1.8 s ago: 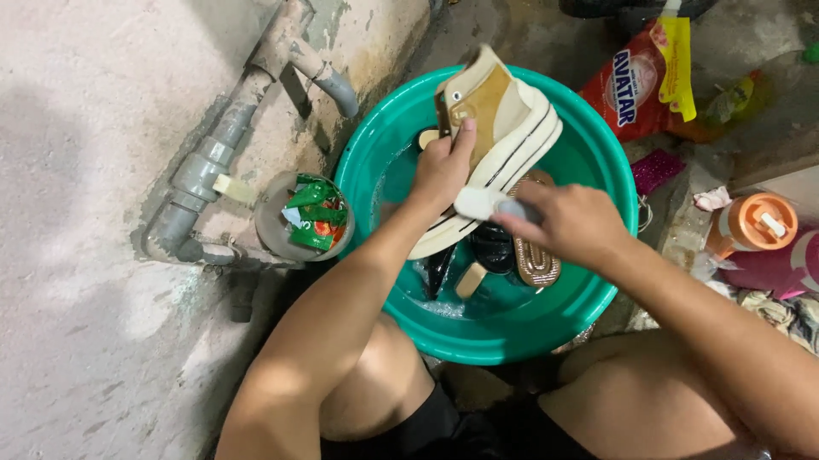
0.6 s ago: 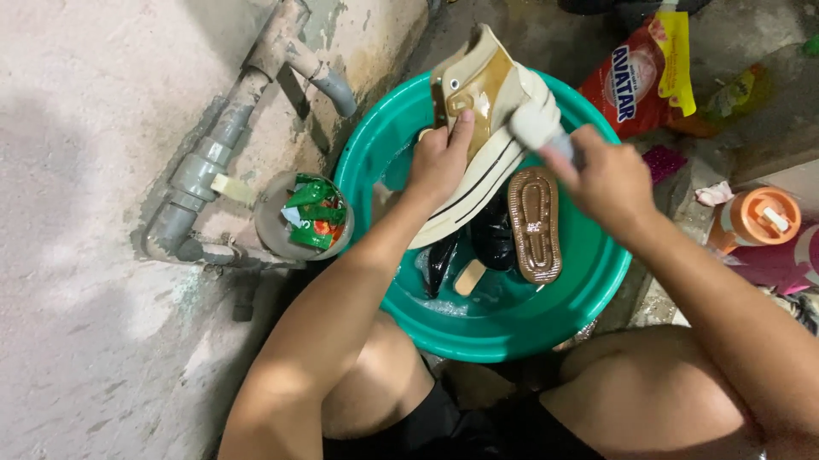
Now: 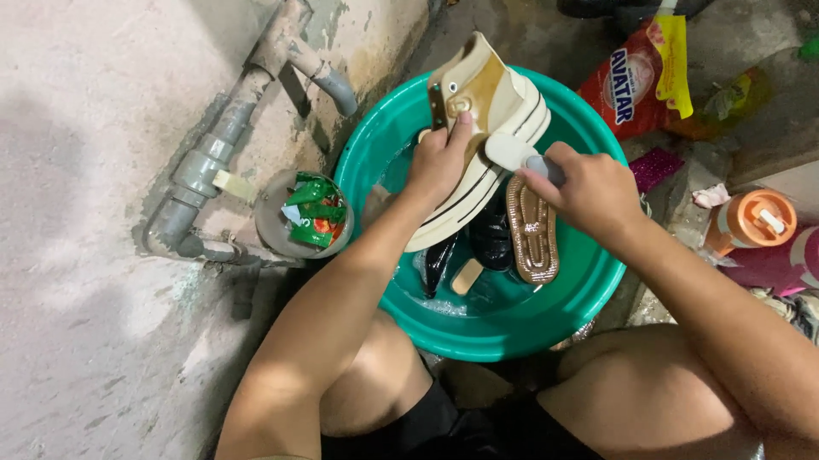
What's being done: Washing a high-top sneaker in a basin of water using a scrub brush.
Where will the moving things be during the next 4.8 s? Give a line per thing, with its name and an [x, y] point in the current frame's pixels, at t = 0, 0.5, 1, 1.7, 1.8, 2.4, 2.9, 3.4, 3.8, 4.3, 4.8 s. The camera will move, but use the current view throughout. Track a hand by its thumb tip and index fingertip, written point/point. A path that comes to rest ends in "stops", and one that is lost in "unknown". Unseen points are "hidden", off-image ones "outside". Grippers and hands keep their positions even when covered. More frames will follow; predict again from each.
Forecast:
white scrub brush with gray handle: [527, 160] [518, 167] [512, 172] [530, 151] [526, 163] [498, 193] [495, 204] [513, 177] [526, 154] [503, 197] [492, 198]
left hand: [471, 111]/[472, 140] [466, 108]/[470, 138] [469, 111]/[470, 141] [477, 114]/[475, 151] [469, 112]/[472, 149] [462, 106]/[467, 144] [457, 111]/[463, 145] [455, 107]/[464, 137] [451, 114]/[458, 140] [450, 114]/[459, 143] [467, 110]/[465, 142]
right hand: [525, 174]/[554, 169] [512, 182]/[538, 174] [509, 184]/[537, 182] [529, 166]/[558, 167] [518, 184]/[544, 181] [498, 210]/[521, 200] [496, 222]/[515, 208] [513, 197]/[535, 186] [522, 171]/[549, 173] [495, 211]/[525, 206] [489, 213]/[515, 207]

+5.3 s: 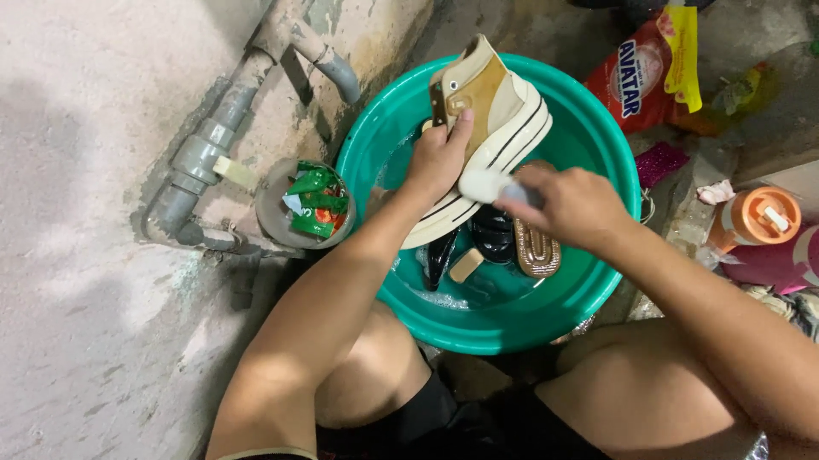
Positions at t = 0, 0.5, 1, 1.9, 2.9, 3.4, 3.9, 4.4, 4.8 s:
tan and cream high-top sneaker: [484, 138] [480, 137] [488, 130] [501, 163] [489, 168] [478, 128] [452, 133] [448, 150] [471, 156]
white scrub brush with gray handle: [503, 189] [518, 165] [519, 162] [576, 124] [573, 136] [542, 205] [534, 213] [526, 220] [540, 196]
left hand: [471, 107]/[472, 145] [471, 105]/[470, 139] [478, 102]/[479, 135] [495, 119]/[479, 182] [492, 125]/[476, 178] [482, 149]/[486, 121] [448, 128]/[451, 114] [454, 97]/[438, 120] [464, 110]/[470, 133]
right hand: [497, 203]/[523, 196] [514, 182]/[537, 180] [517, 174]/[551, 176] [563, 134]/[596, 135] [558, 150]/[588, 152] [554, 204]/[546, 192] [474, 288]/[470, 274] [532, 225]/[526, 210] [554, 191]/[544, 190]

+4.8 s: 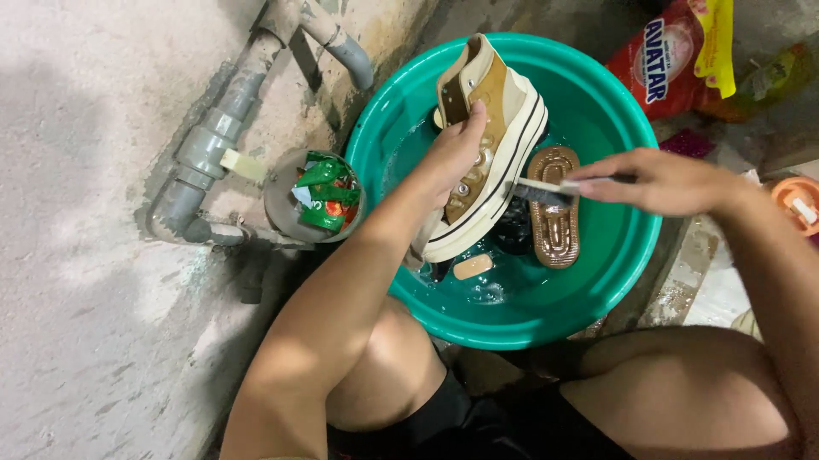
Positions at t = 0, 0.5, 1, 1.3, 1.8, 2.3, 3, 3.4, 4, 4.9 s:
tan and cream high-top sneaker: [493, 146] [499, 149] [509, 132] [525, 137] [516, 133] [515, 128] [520, 126] [512, 132] [508, 125] [508, 135]
white scrub brush with gray handle: [567, 189] [550, 178] [552, 187] [532, 198] [564, 137] [570, 128] [519, 185] [564, 143] [535, 165] [530, 189]
left hand: [489, 96]/[492, 120] [491, 84]/[502, 117] [490, 75]/[504, 104] [535, 64]/[523, 104] [507, 84]/[505, 114] [507, 81]/[505, 114] [519, 83]/[509, 115] [514, 87]/[507, 122] [504, 80]/[496, 110] [519, 101]/[500, 128]
right hand: [583, 184]/[570, 182] [545, 202]/[559, 174] [552, 194]/[568, 170] [531, 211]/[554, 198] [560, 157]/[588, 159] [571, 138]/[606, 141] [522, 198]/[552, 188] [564, 157]/[598, 160] [530, 177]/[562, 168] [540, 205]/[545, 179]

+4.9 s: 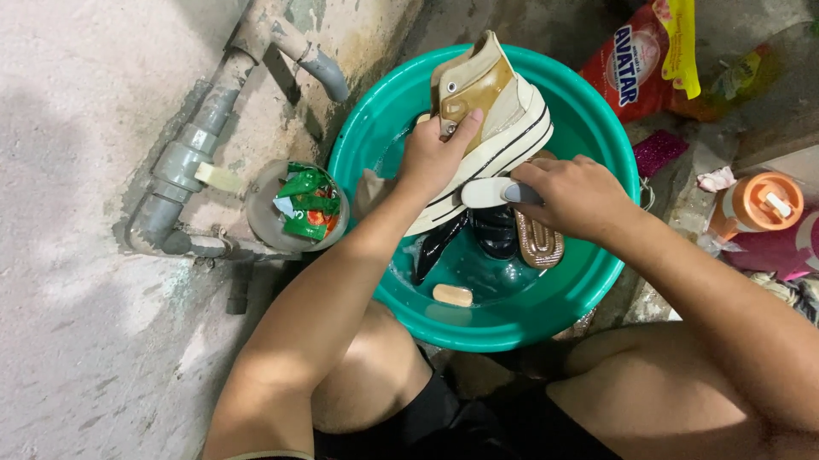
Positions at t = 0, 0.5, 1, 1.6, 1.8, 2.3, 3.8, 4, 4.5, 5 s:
tan and cream high-top sneaker: [479, 141] [480, 141] [480, 150] [481, 158] [477, 154] [477, 152] [471, 144] [469, 147] [434, 125] [454, 118]
white scrub brush with gray handle: [504, 192] [525, 180] [521, 157] [527, 150] [517, 159] [532, 135] [532, 126] [506, 172] [556, 167] hidden
left hand: [485, 107]/[472, 134] [482, 107]/[467, 139] [471, 104]/[474, 145] [478, 112]/[476, 157] [473, 108]/[475, 151] [471, 112]/[472, 157] [456, 95]/[463, 128] [450, 101]/[455, 134] [412, 80]/[433, 124] [441, 85]/[452, 137]
right hand: [515, 207]/[518, 181] [538, 194]/[532, 168] [525, 171]/[536, 143] [530, 161]/[539, 147] [521, 172]/[530, 155] [527, 152]/[546, 140] [529, 144]/[558, 130] [508, 188]/[525, 170] [552, 201]/[573, 166] [472, 182]/[469, 171]

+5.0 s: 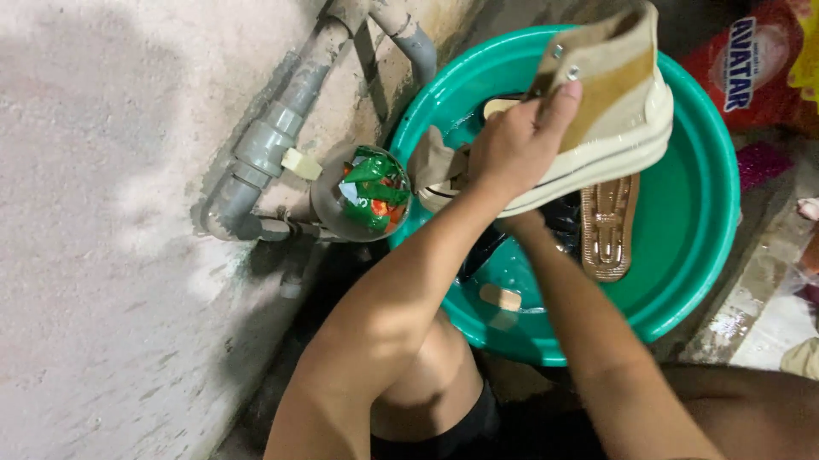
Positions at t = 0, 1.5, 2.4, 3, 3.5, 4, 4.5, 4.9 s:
tan and cream high-top sneaker: [571, 128] [584, 173] [582, 153] [576, 159] [575, 155] stops
white scrub brush with gray handle: hidden [618, 189] [582, 209] [575, 208] [592, 199] [624, 173] [622, 167] [574, 216]
left hand: [570, 90]/[557, 147] [619, 123]/[581, 156] [591, 98]/[563, 134] [592, 100]/[564, 130] [566, 99]/[555, 120] [566, 92]/[561, 121] [595, 94]/[562, 123] [577, 98]/[548, 128]
right hand: [542, 186]/[538, 173] [626, 213]/[656, 211] [589, 230]/[631, 227] [579, 224]/[618, 217] [599, 224]/[633, 209] [621, 191]/[651, 196] [621, 191]/[665, 196] [578, 233]/[622, 228]

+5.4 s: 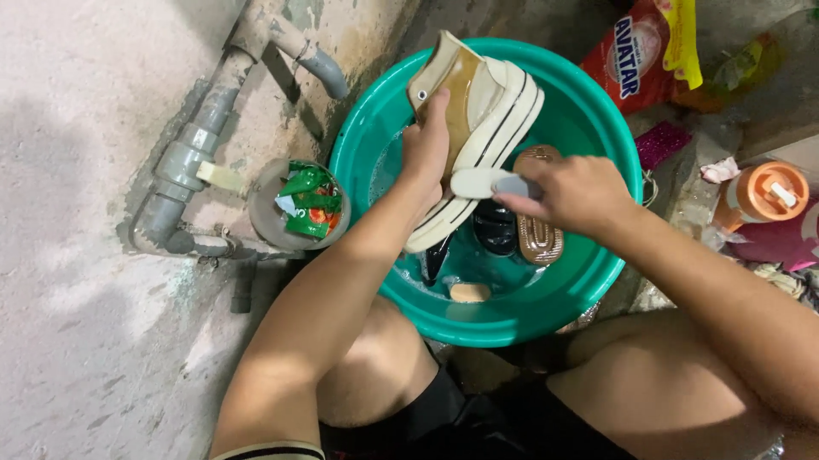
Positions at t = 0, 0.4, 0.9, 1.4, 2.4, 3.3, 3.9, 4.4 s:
tan and cream high-top sneaker: [468, 138] [470, 137] [470, 143] [479, 159] [472, 161] stops
white scrub brush with gray handle: [495, 184] [528, 127] [579, 104] [578, 103] [524, 148] [504, 186] [501, 194] [504, 175]
left hand: [454, 84]/[452, 118] [449, 93]/[456, 108] [455, 95]/[451, 138] [467, 101]/[464, 149] [450, 104]/[454, 139] [467, 110]/[461, 150] [469, 113]/[474, 141] [459, 112]/[468, 138]
right hand: [500, 201]/[535, 189] [529, 146]/[574, 147] [575, 115]/[608, 145] [578, 115]/[604, 141] [534, 166]/[567, 159] [517, 199]/[531, 181] [515, 210]/[509, 184] [516, 190]/[514, 164]

